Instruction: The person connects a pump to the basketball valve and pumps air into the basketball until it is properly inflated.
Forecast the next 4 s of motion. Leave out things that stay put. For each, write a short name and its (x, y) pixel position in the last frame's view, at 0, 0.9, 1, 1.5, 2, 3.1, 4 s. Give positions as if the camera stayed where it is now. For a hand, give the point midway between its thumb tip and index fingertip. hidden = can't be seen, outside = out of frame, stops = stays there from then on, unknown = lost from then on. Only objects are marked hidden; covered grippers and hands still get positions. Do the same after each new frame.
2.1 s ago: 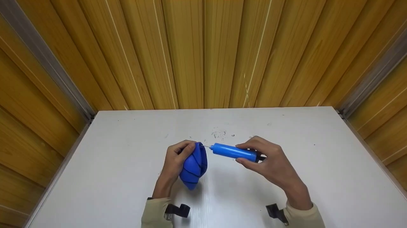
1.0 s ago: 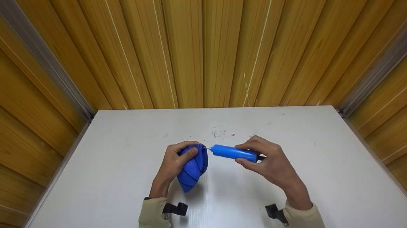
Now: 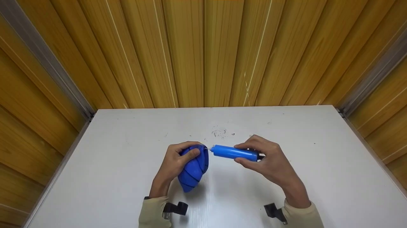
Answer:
small blue basketball: (193, 167) (195, 171) (195, 171) (198, 173) (200, 173) (197, 165) (199, 152)
left hand: (204, 150) (205, 153) (206, 153) (209, 154) (210, 154) (208, 147) (196, 140)
right hand: (239, 157) (236, 158) (236, 158) (234, 159) (233, 159) (236, 155) (241, 148)

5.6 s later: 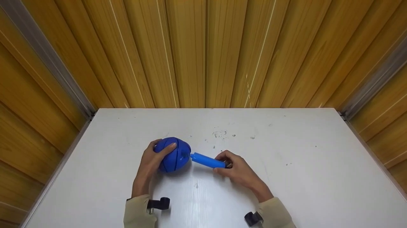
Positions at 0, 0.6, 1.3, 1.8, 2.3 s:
blue hand pump: (209, 162) (208, 164) (210, 160) (207, 153) (207, 152)
left hand: (170, 144) (177, 142) (219, 161) (221, 155) (220, 154)
right hand: (218, 167) (216, 170) (222, 163) (232, 156) (232, 155)

